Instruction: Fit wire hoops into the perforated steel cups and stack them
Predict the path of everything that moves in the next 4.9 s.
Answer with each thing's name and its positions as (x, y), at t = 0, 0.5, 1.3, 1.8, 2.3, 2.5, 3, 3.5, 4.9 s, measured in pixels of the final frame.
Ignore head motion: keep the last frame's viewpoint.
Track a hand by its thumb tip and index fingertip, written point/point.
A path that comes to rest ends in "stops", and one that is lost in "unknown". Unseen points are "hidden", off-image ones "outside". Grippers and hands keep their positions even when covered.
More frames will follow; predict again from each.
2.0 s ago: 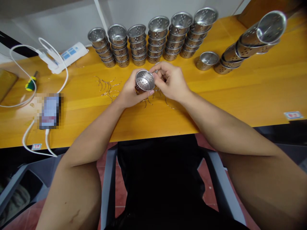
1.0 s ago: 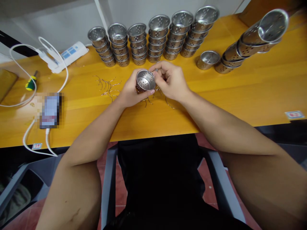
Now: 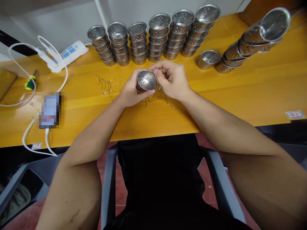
perforated steel cup: (146, 81) (147, 82) (147, 82) (147, 82) (145, 84) (144, 85) (145, 87) (145, 85) (140, 78)
thin wire hoop: (152, 77) (153, 75) (153, 75) (152, 77) (146, 86) (144, 85) (147, 89) (146, 87) (142, 81)
right hand: (149, 71)/(149, 74) (152, 66)/(151, 71) (151, 66)/(149, 70) (150, 66)/(148, 69) (148, 72)/(148, 77) (149, 76)/(147, 77) (150, 90)/(154, 84) (145, 90)/(154, 84) (146, 92)/(148, 82)

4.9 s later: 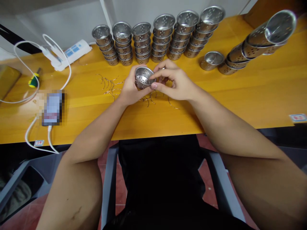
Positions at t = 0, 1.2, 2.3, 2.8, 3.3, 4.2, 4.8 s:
perforated steel cup: (143, 77) (212, 52) (214, 54) stops
perforated steel cup: (166, 65) (166, 65) (168, 67) (142, 69) (138, 68) (141, 67) (141, 68)
left hand: (153, 92)/(146, 68) (152, 92)/(149, 70) (151, 92)/(150, 72) (146, 81)/(134, 56) (143, 79)/(131, 57) (146, 80)/(133, 55) (146, 81)/(135, 59)
right hand: (149, 91)/(151, 82) (203, 66)/(220, 44) (164, 68)/(163, 69) (153, 78)/(146, 72) (157, 86)/(154, 89) (154, 91)/(152, 92) (156, 90)/(153, 91)

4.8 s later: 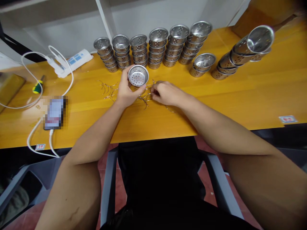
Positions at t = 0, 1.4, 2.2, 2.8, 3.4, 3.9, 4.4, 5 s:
perforated steel cup: (138, 77) (146, 84) (149, 87) (150, 88) (145, 87) (145, 86) (145, 86) (142, 81)
thin wire hoop: (151, 93) (154, 76) (150, 84) (150, 85) (147, 88) (147, 86) (146, 86) (143, 84)
left hand: (144, 86)/(134, 67) (148, 100)/(143, 75) (153, 102)/(149, 80) (155, 106)/(151, 78) (151, 99)/(149, 80) (152, 99)/(149, 80) (151, 98)/(149, 81) (148, 93)/(141, 71)
right hand: (154, 94)/(151, 95) (151, 76)/(154, 78) (146, 81)/(152, 82) (147, 81)/(150, 81) (146, 89)/(153, 87) (150, 88)/(154, 86) (148, 91)/(153, 86) (150, 84)/(150, 79)

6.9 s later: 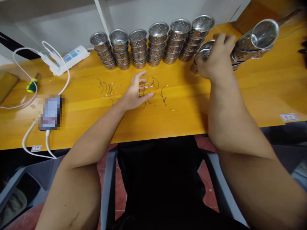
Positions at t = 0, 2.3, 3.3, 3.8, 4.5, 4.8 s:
perforated steel cup: (202, 25) (183, 11) (167, 49) (159, 63) (155, 67) (154, 67)
perforated steel cup: (198, 34) (171, 28) (158, 59) (153, 73) (149, 77) (149, 77)
short stack of perforated steel cups: (189, 49) (157, 55) (111, 67) (101, 64) (89, 61) (89, 61)
left hand: (152, 97)/(147, 72) (148, 94)/(137, 65) (141, 74)/(130, 49) unknown
right hand: (199, 66)/(212, 39) (166, 54)/(173, 43) (163, 67)/(169, 64) (154, 81)/(163, 74) (152, 83)/(159, 78) (151, 84)/(158, 77)

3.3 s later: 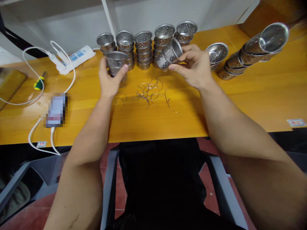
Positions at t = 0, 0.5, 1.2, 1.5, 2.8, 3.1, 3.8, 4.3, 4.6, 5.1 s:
perforated steel cup: (173, 50) (164, 65) (160, 68) (159, 68) (139, 73) (140, 73) (139, 75) (136, 76) (142, 75) (142, 80)
perforated steel cup: (164, 61) (157, 75) (154, 78) (154, 78) (169, 71) (174, 68) stops
short stack of perforated steel cups: (117, 67) (107, 64) (96, 61) stops
thin wire hoop: hidden hidden hidden hidden hidden (152, 85) (154, 82) (159, 70) (162, 67) (156, 71)
right hand: (168, 69)/(174, 65) (159, 82)/(167, 75) (156, 84)/(163, 79) (155, 85)/(162, 79) (160, 78)/(159, 75) (153, 87)/(151, 89) (154, 89)/(154, 86) (156, 73)/(155, 71) (157, 70)/(156, 68) (152, 75)/(151, 72)

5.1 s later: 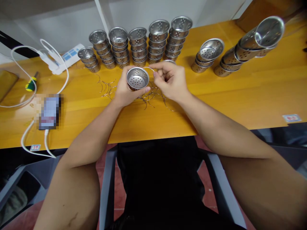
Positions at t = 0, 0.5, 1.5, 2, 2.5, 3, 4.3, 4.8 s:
perforated steel cup: (138, 79) (141, 81) (144, 83) (140, 84) (140, 85) (140, 84) (139, 79) (151, 73)
thin wire hoop: (151, 69) (148, 76) (147, 80) (142, 86) (141, 87) (140, 87) (140, 83) hidden
left hand: (147, 92)/(136, 69) (148, 100)/(140, 72) (152, 99)/(144, 75) (148, 97)/(144, 79) (152, 96)/(143, 79) (151, 97)/(143, 78) (148, 93)/(138, 70) (149, 99)/(141, 66)
right hand: (147, 74)/(146, 70) (145, 77)/(145, 76) (144, 77)/(146, 79) (143, 87)/(147, 82) (141, 91)/(147, 85) (142, 92)/(146, 87) (139, 95)/(141, 87) (147, 87)/(149, 56)

